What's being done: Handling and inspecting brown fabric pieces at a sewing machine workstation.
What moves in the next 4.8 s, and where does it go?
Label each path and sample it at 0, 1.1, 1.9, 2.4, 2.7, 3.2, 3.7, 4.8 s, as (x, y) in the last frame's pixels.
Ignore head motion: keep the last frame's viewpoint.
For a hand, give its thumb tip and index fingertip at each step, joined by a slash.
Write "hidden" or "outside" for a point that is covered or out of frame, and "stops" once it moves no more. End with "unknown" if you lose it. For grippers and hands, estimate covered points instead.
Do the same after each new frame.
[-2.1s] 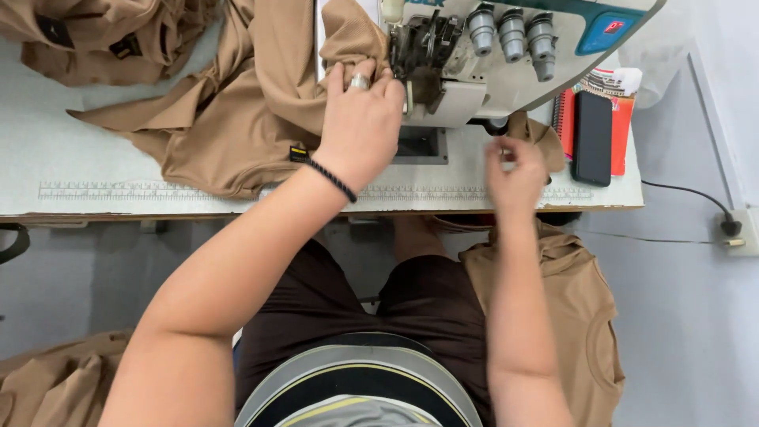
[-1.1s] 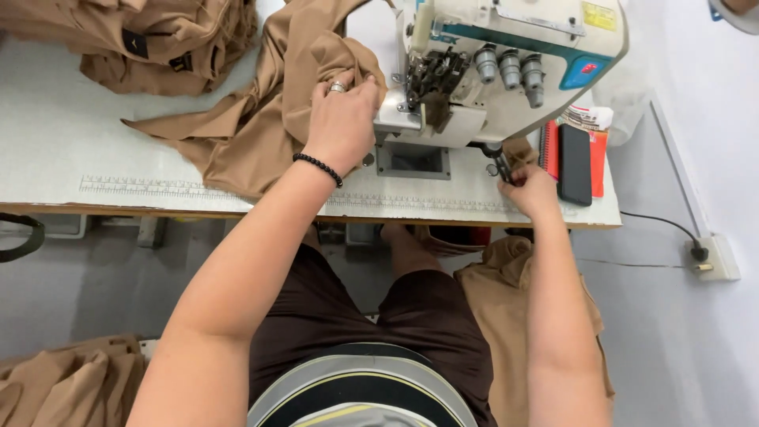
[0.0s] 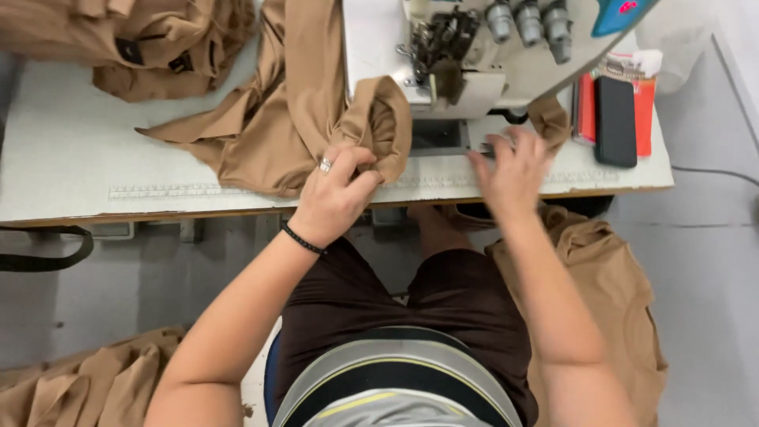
black thread snips: (489, 149) (516, 148) stops
brown shirt: (273, 113) (316, 133) (321, 132) (343, 107) (357, 91) (292, 150) (323, 95) (326, 116)
left hand: (380, 170)/(372, 177) (405, 189)/(396, 181) (400, 190)/(398, 191) unknown
right hand: (471, 155)/(485, 143) (451, 164)/(431, 165) (418, 184)/(415, 188) (361, 204)/(401, 163) (438, 117)/(440, 119) (366, 183)/(394, 160) (403, 157)/(419, 121) (380, 159)/(388, 94)

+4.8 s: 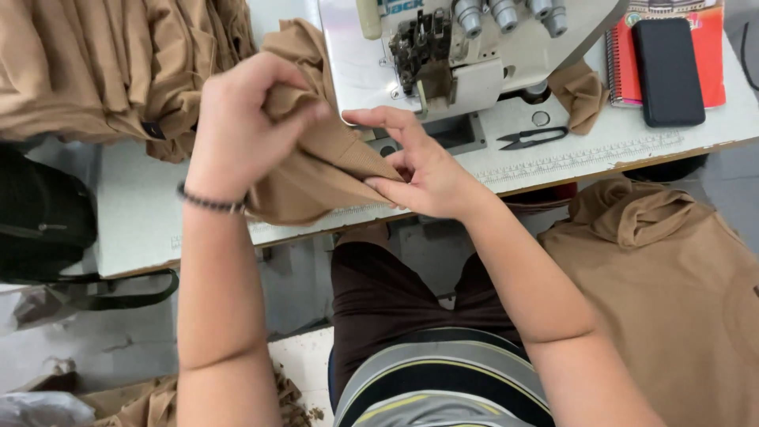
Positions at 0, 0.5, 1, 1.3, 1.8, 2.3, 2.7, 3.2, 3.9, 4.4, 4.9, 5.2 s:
brown shirt: (311, 154) (319, 149) (326, 135) (330, 124) (304, 128) (304, 128) (304, 128) (304, 128) (304, 128) (298, 128) (292, 113) (299, 115)
brown ribbed cuff: (579, 95) (579, 95) (579, 95) (580, 76) (440, 169) (420, 180) (420, 192) (427, 187) (402, 196) (406, 140) (393, 163) (411, 161)
left hand: (328, 109)/(303, 95) (372, 74)/(375, 80) (373, 50)/(357, 57) (366, 47)/(353, 45) (411, 156)/(437, 132) (408, 191)/(431, 176) (419, 189)/(426, 180) (429, 191)/(434, 187) (392, 218)/(392, 221) (410, 122)/(407, 114) (394, 152)/(391, 141) (383, 195)/(380, 189)
right hand: (373, 183)/(362, 121) (401, 156)/(388, 140) (517, 116)/(519, 109) (591, 70)/(591, 75) (460, 193)/(462, 131) (425, 178)/(418, 155) (418, 156)/(416, 146) (420, 157)/(427, 140) (431, 203)/(422, 201) (405, 143)/(423, 149) (413, 150)/(433, 144) (422, 138)/(443, 138)

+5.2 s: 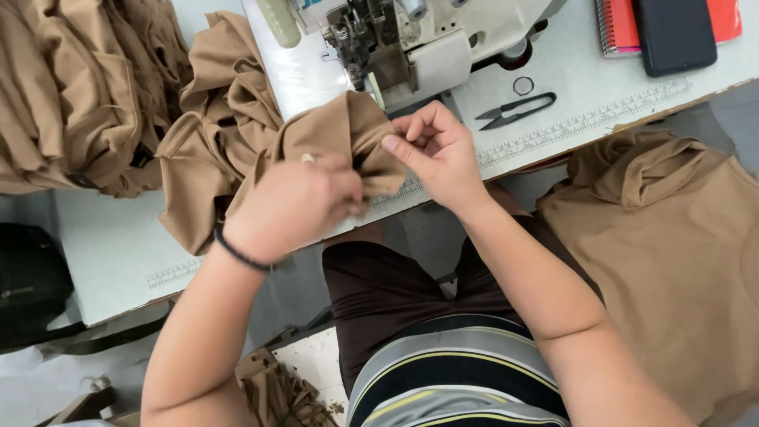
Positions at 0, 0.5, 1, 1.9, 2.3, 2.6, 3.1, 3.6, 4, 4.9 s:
brown shirt: (243, 136) (232, 146) (225, 151) (228, 155) (222, 127) (213, 143) (200, 164) (227, 164) (273, 142) (218, 165)
brown ribbed cuff: (379, 166) (375, 191) (361, 212) (364, 211) (368, 199) (360, 195) (348, 195) (336, 129) (346, 94) (326, 82)
left hand: (353, 210)/(349, 204) (366, 188)/(361, 188) (340, 204)/(355, 212) (359, 198)/(347, 191) (355, 176)/(333, 175) (310, 168)/(307, 183) (302, 171)/(305, 179) (308, 96)/(309, 100) (322, 43)/(305, 52) (314, 122)/(321, 113)
right hand: (387, 139)/(410, 135) (378, 164)/(402, 141) (370, 203)/(394, 192) (378, 205)/(406, 203) (382, 186)/(386, 190) (382, 176)/(363, 191) (380, 175)/(359, 184) (362, 117)/(347, 117) (369, 85)/(393, 76) (369, 102)/(346, 76)

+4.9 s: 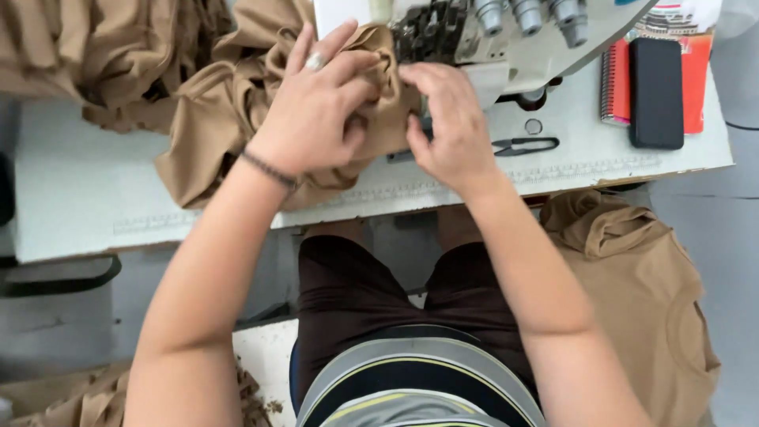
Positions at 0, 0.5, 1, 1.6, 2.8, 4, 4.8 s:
brown shirt: (249, 125) (300, 163) (319, 148) (315, 140) (273, 100) (256, 89) (268, 104)
brown ribbed cuff: (382, 77) (357, 77) (368, 73) (361, 66) (396, 118) (364, 101) (411, 115)
left hand: (357, 109)/(366, 104) (333, 97)/(355, 58) (334, 19)/(351, 41) (309, 34)/(345, 34) (372, 106)/(371, 79) (328, 55)/(342, 52) (380, 96)/(393, 88)
right hand: (413, 107)/(406, 76) (390, 81)/(390, 68) (397, 72)/(381, 73) (390, 79)/(392, 64) (406, 171)/(402, 165) (394, 119)/(410, 115) (410, 175)/(451, 151)

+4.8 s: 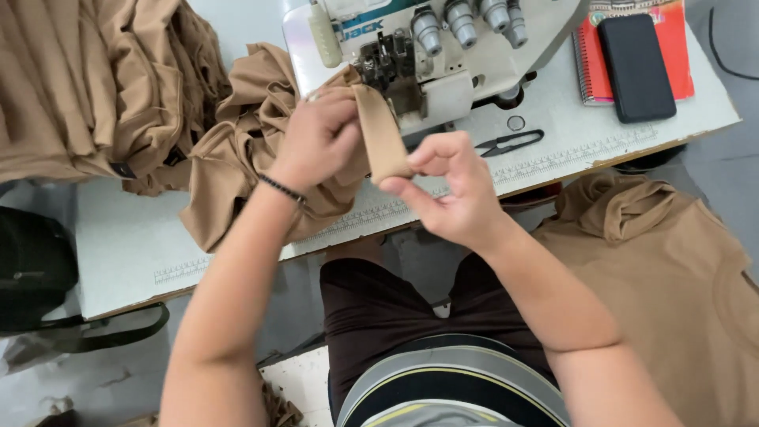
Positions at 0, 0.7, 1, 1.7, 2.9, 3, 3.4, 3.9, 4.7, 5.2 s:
brown shirt: (255, 148) (253, 127) (256, 121) (281, 147) (284, 116) (287, 112) (273, 107) (274, 106) (295, 151) (275, 102)
brown ribbed cuff: (382, 133) (348, 117) (363, 123) (392, 154) (394, 167) (396, 165) (387, 171) (386, 169) (360, 116) (379, 131)
left hand: (355, 122)/(367, 112) (338, 172)/(346, 170) (357, 182)/(346, 173) (337, 244)/(323, 152) (379, 183)/(368, 175) (388, 190)/(373, 180) (358, 171)/(348, 158) (345, 161)/(345, 147) (331, 82)/(308, 77) (378, 174)/(348, 193)
right hand: (386, 186)/(416, 158) (364, 149)/(361, 141) (373, 191)/(379, 156) (397, 216)/(421, 219) (388, 200)/(413, 192) (390, 203)/(415, 195) (398, 223)/(422, 227) (395, 222)/(420, 241) (383, 151)/(403, 170) (387, 191)/(404, 203)

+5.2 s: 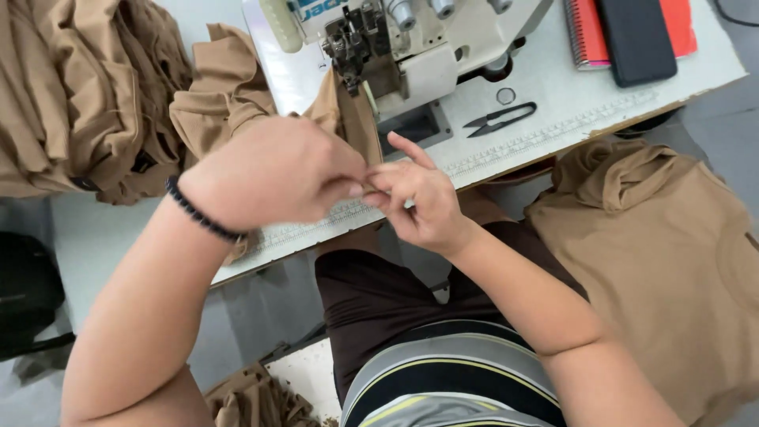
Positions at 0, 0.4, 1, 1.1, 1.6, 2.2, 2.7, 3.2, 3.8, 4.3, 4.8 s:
black thread snips: (499, 120) (499, 120) (499, 120) (499, 120) (499, 120) (499, 120) (499, 120) (499, 120) (499, 120) (501, 132) (436, 121)
brown shirt: (237, 107) (259, 168) (277, 148) (269, 144) (236, 154) (249, 152) (240, 147) (223, 158) (224, 181) (234, 176) (221, 187)
brown ribbed cuff: (356, 128) (353, 130) (349, 119) (341, 112) (352, 132) (365, 142) (346, 122) (331, 98) (313, 93) (299, 65) (286, 101)
left hand: (359, 175)/(329, 198) (321, 120)/(310, 132) (306, 82)/(282, 73) (292, 59)/(277, 54) (361, 207)/(359, 203) (387, 215)/(377, 217) (373, 181)/(372, 185) (365, 155)/(365, 149) (360, 127)/(363, 129) (321, 101)/(334, 111) (308, 132)/(314, 133)
right hand: (371, 192)/(389, 204) (371, 167)/(374, 142) (375, 167)/(387, 163) (369, 154)/(381, 148) (377, 141)/(391, 142) (376, 129)/(387, 114) (371, 130)/(388, 128) (376, 123)/(401, 128) (425, 123)/(442, 122) (495, 136)/(497, 116) (439, 103)/(438, 104)

